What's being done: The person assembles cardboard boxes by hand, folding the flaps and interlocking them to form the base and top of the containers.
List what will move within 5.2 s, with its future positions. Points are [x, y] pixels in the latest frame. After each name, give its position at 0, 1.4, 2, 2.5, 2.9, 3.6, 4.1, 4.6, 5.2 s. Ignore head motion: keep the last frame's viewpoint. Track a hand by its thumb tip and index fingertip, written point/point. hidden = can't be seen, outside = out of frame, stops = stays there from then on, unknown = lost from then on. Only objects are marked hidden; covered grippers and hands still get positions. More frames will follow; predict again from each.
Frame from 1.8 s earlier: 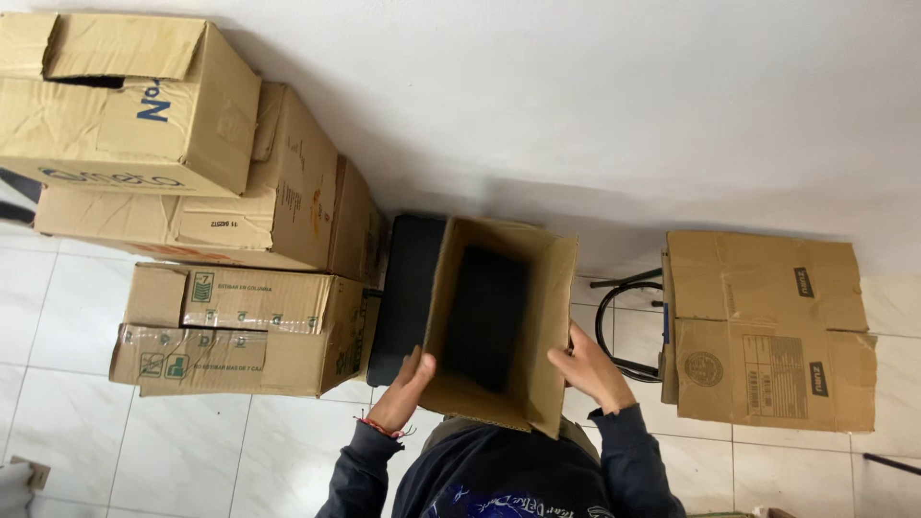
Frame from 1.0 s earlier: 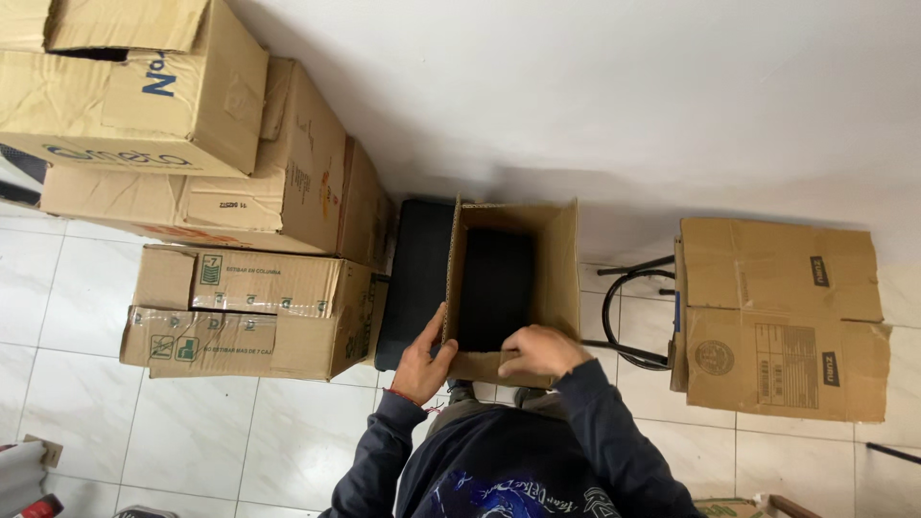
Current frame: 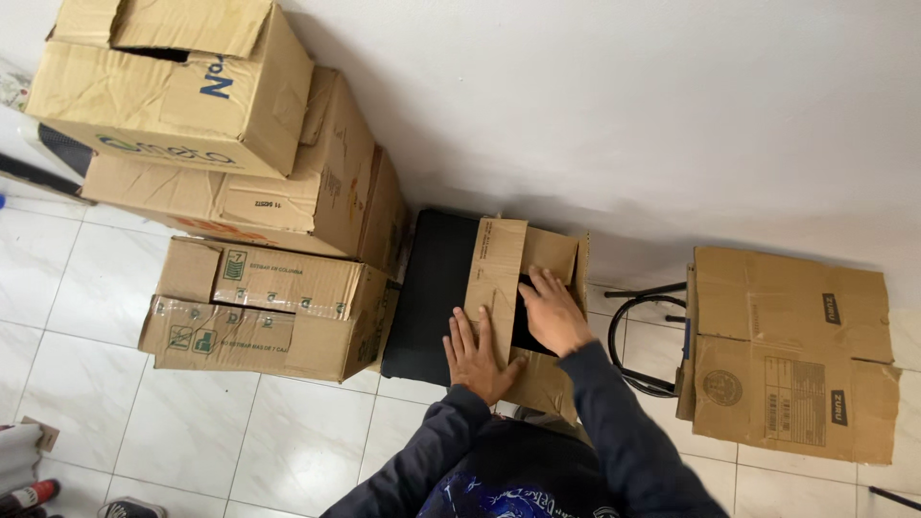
oblong brown cardboard box with black and green print: [527, 312] [522, 316] [516, 313] [521, 308] [525, 311] [506, 319] [504, 320] [504, 328] [505, 331]
left hand: [527, 361]/[481, 308] [557, 254]/[536, 256] [507, 327]/[501, 287] [511, 325]/[526, 267] [465, 278]/[468, 278] [488, 344]/[456, 293] [480, 411]/[461, 355] [519, 364]/[507, 320] [523, 278]/[522, 264]
right hand: [522, 302]/[518, 284] [523, 342]/[531, 306] [515, 358]/[521, 369] [520, 345]/[542, 298] [577, 281]/[573, 285] [522, 322]/[557, 301] [550, 266]/[542, 223] [520, 303]/[513, 263] [545, 334]/[549, 291]

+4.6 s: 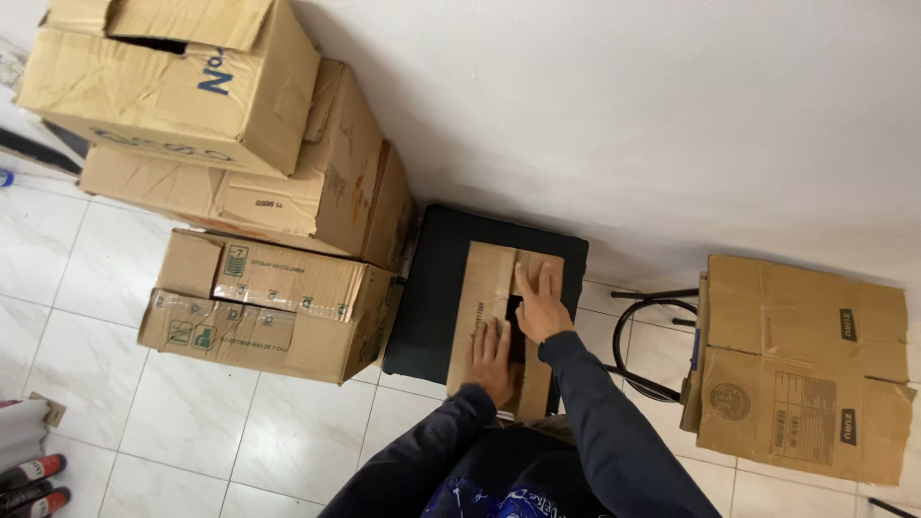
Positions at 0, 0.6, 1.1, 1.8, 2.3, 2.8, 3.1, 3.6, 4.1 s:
oblong brown cardboard box with black and green print: [505, 328] [505, 333] [505, 339] [508, 338] [505, 296] [500, 297] [509, 298] [537, 331] [567, 314]
left hand: [519, 364]/[509, 320] [527, 277]/[527, 262] [522, 260]/[514, 261] [508, 346]/[528, 329] [498, 331]/[492, 303] [499, 323]/[496, 292] [487, 317]/[448, 279] [479, 338]/[490, 341] [512, 413]/[468, 337]
right hand: [523, 303]/[517, 262] [547, 337]/[553, 292] [522, 343]/[520, 309] [506, 358]/[513, 319] [501, 342]/[498, 329] [513, 356]/[498, 344] [548, 322]/[574, 291] [669, 298]/[616, 320] [675, 340]/[637, 292]

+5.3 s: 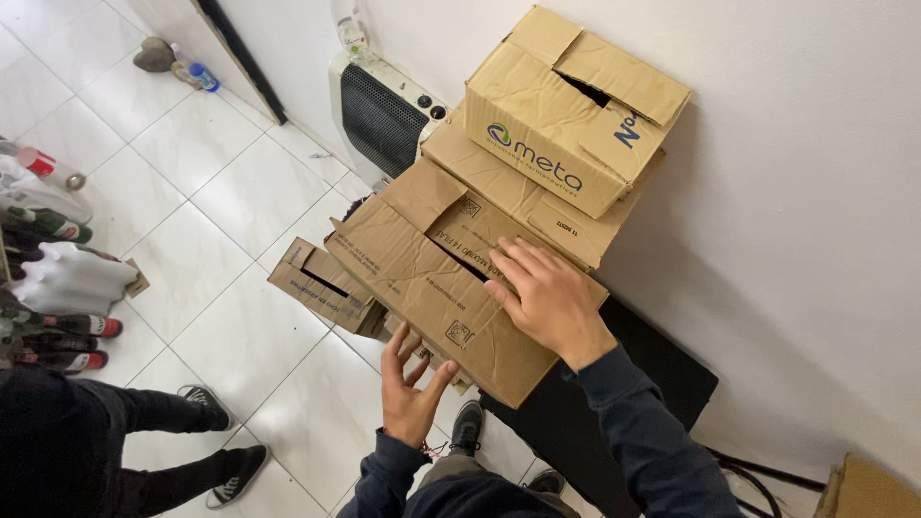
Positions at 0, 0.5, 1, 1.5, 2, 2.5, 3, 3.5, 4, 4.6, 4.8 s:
oblong brown cardboard box with black and green print: [463, 281] [397, 272] stops
tan ZURU cardboard box with shipping label: [878, 492] [878, 492] [878, 492] [878, 492] outside outside outside [641, 460] [639, 447] [648, 452] [653, 443]
left hand: [453, 364]/[405, 324] [496, 429]/[471, 433] outside outside outside/[733, 504] [778, 515]/[771, 507] [641, 434]/[629, 422] [595, 421]/[569, 384] outside/[630, 440] [581, 430]/[576, 428] [579, 398]/[578, 383]
right hand: [488, 285]/[492, 251] [574, 354]/[594, 309] outside/[734, 487] outside outside outside outside [688, 499]/[692, 479] [702, 476]/[666, 454] [688, 505]/[675, 485] outside/[679, 501]

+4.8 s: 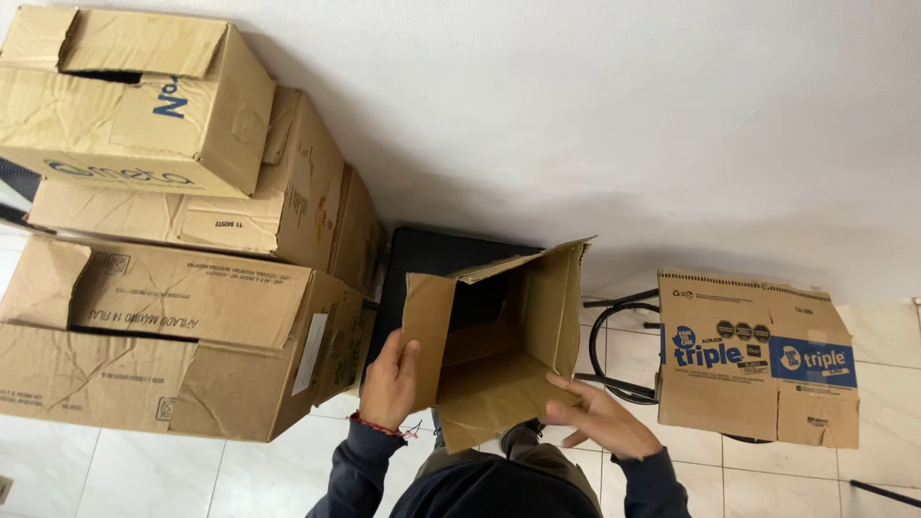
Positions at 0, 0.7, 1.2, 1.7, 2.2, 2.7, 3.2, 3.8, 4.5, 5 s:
tan ZURU cardboard box with shipping label: [497, 342] [489, 344] [491, 330] [502, 330] [499, 321] [500, 321] [499, 315] [489, 315] [498, 311] [495, 324]
left hand: [414, 344]/[416, 329] [406, 323]/[411, 321] [408, 322]/[410, 312] [416, 324]/[409, 311] [412, 320]/[406, 306] [500, 346]/[466, 285] [516, 335]/[502, 271] [521, 262]/[507, 265] [473, 332]/[502, 289] [481, 357]/[496, 309]
right hand: [545, 407]/[547, 373] [520, 447]/[508, 393] [531, 399]/[529, 370] [488, 350]/[498, 288] [484, 332]/[523, 250] [502, 358]/[493, 314] [509, 318]/[540, 263] [546, 333]/[549, 284] [505, 338]/[494, 321] [496, 339]/[478, 319]

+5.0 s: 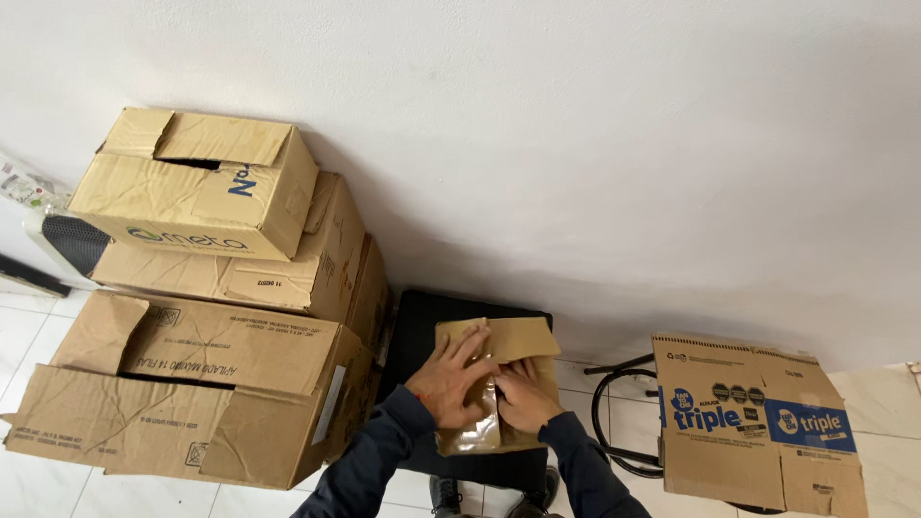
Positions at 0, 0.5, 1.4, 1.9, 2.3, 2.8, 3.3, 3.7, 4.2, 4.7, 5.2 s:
tan ZURU cardboard box with shipping label: [497, 383] [503, 383] [500, 394] [508, 350] [498, 401] [492, 408] [482, 403] [488, 397] [486, 394] stops
left hand: [484, 413]/[498, 366] [472, 368]/[460, 363] [434, 379]/[419, 372] [404, 359]/[430, 374] [468, 475]/[432, 391] [440, 428]/[419, 395] [496, 421]/[480, 395] [504, 377]/[501, 355] [497, 355]/[489, 351] [459, 407]/[474, 376] [471, 422]/[485, 406]
right hand: [498, 398]/[480, 378] [523, 404]/[513, 412] [574, 367]/[582, 351] [599, 374]/[559, 366] [528, 468]/[541, 416] [501, 396]/[534, 354] [509, 405]/[523, 356] [528, 401]/[528, 361] [487, 422]/[488, 388] [484, 425]/[476, 399] [488, 413]/[487, 403]

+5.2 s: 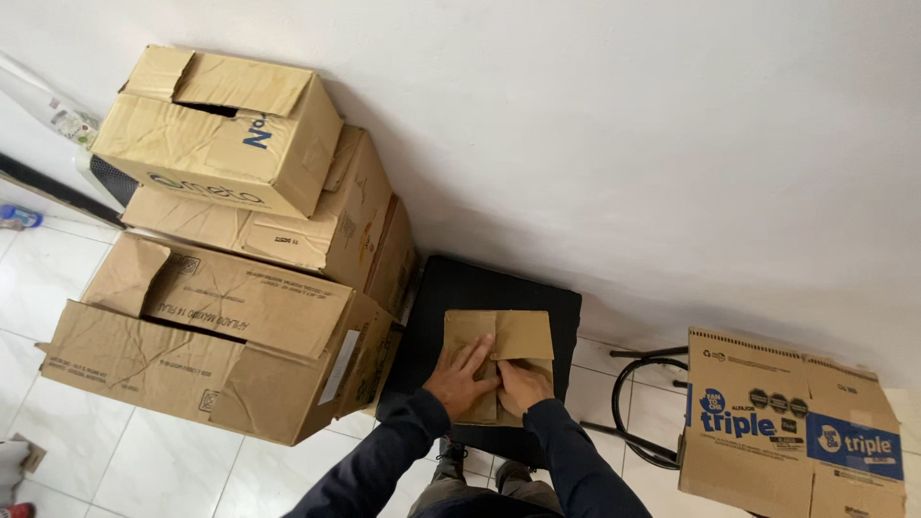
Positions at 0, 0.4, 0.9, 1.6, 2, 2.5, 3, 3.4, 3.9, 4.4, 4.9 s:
tan ZURU cardboard box with shipping label: [497, 366] [506, 365] [510, 373] [519, 370] [544, 347] [543, 273] outside [138, 32] [99, 31] [60, 26] [60, 26]
left hand: [483, 393]/[498, 380] [471, 387]/[470, 372] [498, 360]/[492, 354] [464, 358]/[470, 355] [476, 354]/[471, 334] [426, 393]/[405, 289] outside [62, 93]/[85, 91] [61, 96]/outside [111, 170]/outside [520, 380]/[511, 289]
right hand: [501, 386]/[502, 376] [505, 391]/[503, 375] [524, 407]/[530, 426] [574, 350]/[555, 343] [628, 360]/[587, 348] [591, 341]/[600, 289] [264, 181]/[293, 39] [239, 192]/[261, 73] [192, 196]/[284, 44] [235, 209]/[319, 73] [559, 316]/[466, 242]

